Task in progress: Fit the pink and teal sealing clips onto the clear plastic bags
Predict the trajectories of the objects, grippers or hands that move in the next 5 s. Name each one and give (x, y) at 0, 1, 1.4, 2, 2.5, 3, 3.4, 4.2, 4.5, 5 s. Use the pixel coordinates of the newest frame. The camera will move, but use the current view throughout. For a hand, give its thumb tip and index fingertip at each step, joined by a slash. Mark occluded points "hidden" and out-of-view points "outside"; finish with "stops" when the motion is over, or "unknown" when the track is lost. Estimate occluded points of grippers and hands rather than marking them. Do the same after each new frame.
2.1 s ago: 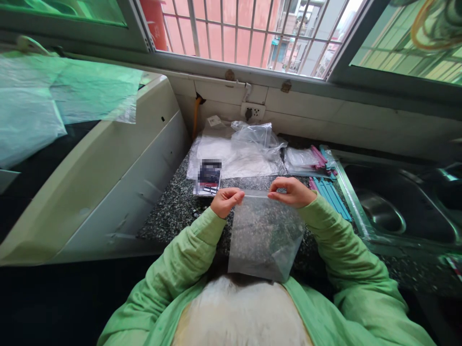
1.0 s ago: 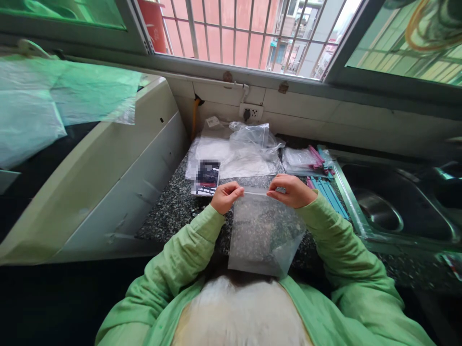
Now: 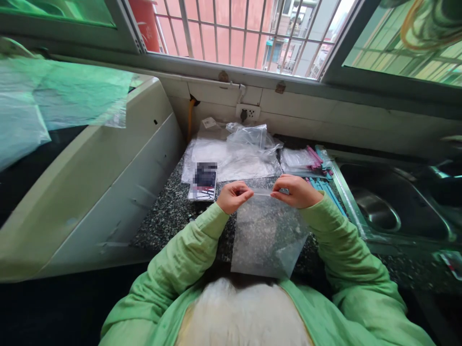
right hand: (271, 193)/(274, 196) (278, 192)/(282, 196) (274, 192)/(278, 196) (278, 191)/(281, 194) (276, 192)/(279, 195) (275, 193)/(277, 197) (275, 194)/(277, 197) (272, 193)/(275, 195) (274, 194)/(275, 196) (288, 196)/(290, 198)

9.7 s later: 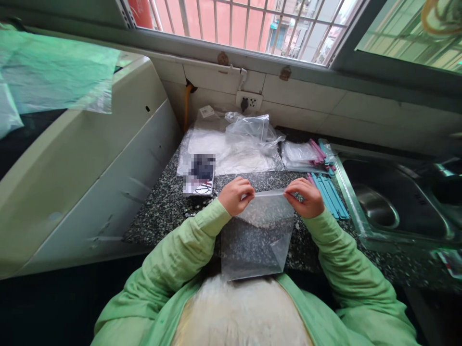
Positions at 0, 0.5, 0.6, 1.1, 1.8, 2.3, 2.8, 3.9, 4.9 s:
clear plastic zip bag: (258, 234) (258, 233) (258, 233) (257, 234) (254, 235) (252, 239) (251, 238) (248, 241) (248, 240)
right hand: (285, 193)/(286, 195) (283, 190)/(285, 192) (284, 190)/(286, 192) (283, 193)/(284, 197) (281, 191)/(281, 195) (277, 195)/(278, 198) (277, 195)/(278, 198) (272, 196)/(275, 200) (270, 196)/(271, 200)

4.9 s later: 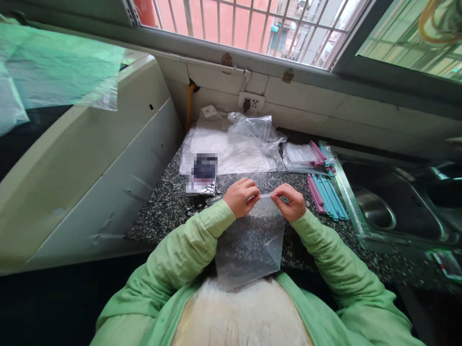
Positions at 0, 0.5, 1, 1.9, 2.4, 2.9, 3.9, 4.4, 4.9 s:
left hand: (261, 196)/(257, 198) (262, 196)/(257, 198) (262, 196)/(258, 196) (259, 194)/(257, 196) (261, 194)/(259, 197) (260, 195)/(258, 199) (257, 188)/(256, 192) stops

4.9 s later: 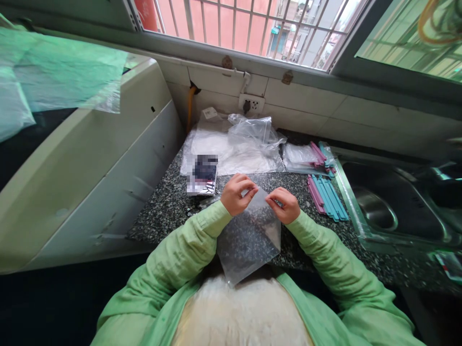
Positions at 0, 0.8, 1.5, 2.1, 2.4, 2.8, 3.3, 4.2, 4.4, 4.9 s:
clear plastic zip bag: (248, 233) (248, 231) (248, 229) (247, 229) (247, 229) (248, 226) (251, 225) (255, 224) stops
left hand: (257, 188)/(256, 191) (253, 184)/(251, 189) (248, 179)/(247, 185) (248, 180)/(247, 185) (248, 180)/(248, 185) (245, 177)/(244, 182) stops
right hand: (266, 199)/(266, 203) (268, 198)/(268, 203) (272, 198)/(273, 204) (271, 200)/(273, 206) (271, 201)/(272, 206) (273, 203)/(275, 208) (277, 202)/(280, 208) (289, 211)/(292, 214) (289, 210)/(292, 214) (290, 206)/(292, 210)

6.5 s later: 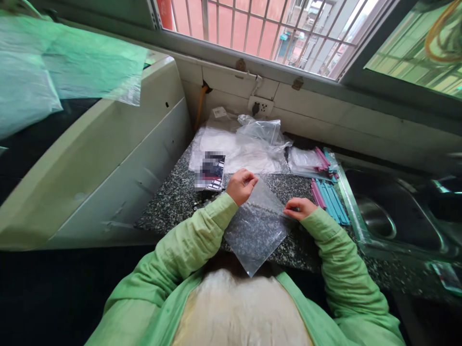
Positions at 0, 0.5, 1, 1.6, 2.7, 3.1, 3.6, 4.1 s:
clear plastic zip bag: (257, 223) (257, 224) (258, 224) (257, 226) (261, 226) (262, 226) (264, 227) (270, 221)
left hand: (257, 178)/(255, 183) (258, 179)/(256, 184) (259, 179)/(258, 183) (260, 181)/(262, 182) (261, 184)/(260, 185) (261, 185)/(260, 188) (262, 188)/(261, 190) (257, 186)/(257, 188)
right hand: (284, 211)/(286, 215) (284, 212)/(286, 216) (277, 202)/(278, 206) (277, 204)/(278, 207) (277, 193)/(276, 197) (278, 193)/(277, 194) (279, 191)/(278, 194) (287, 186)/(287, 189)

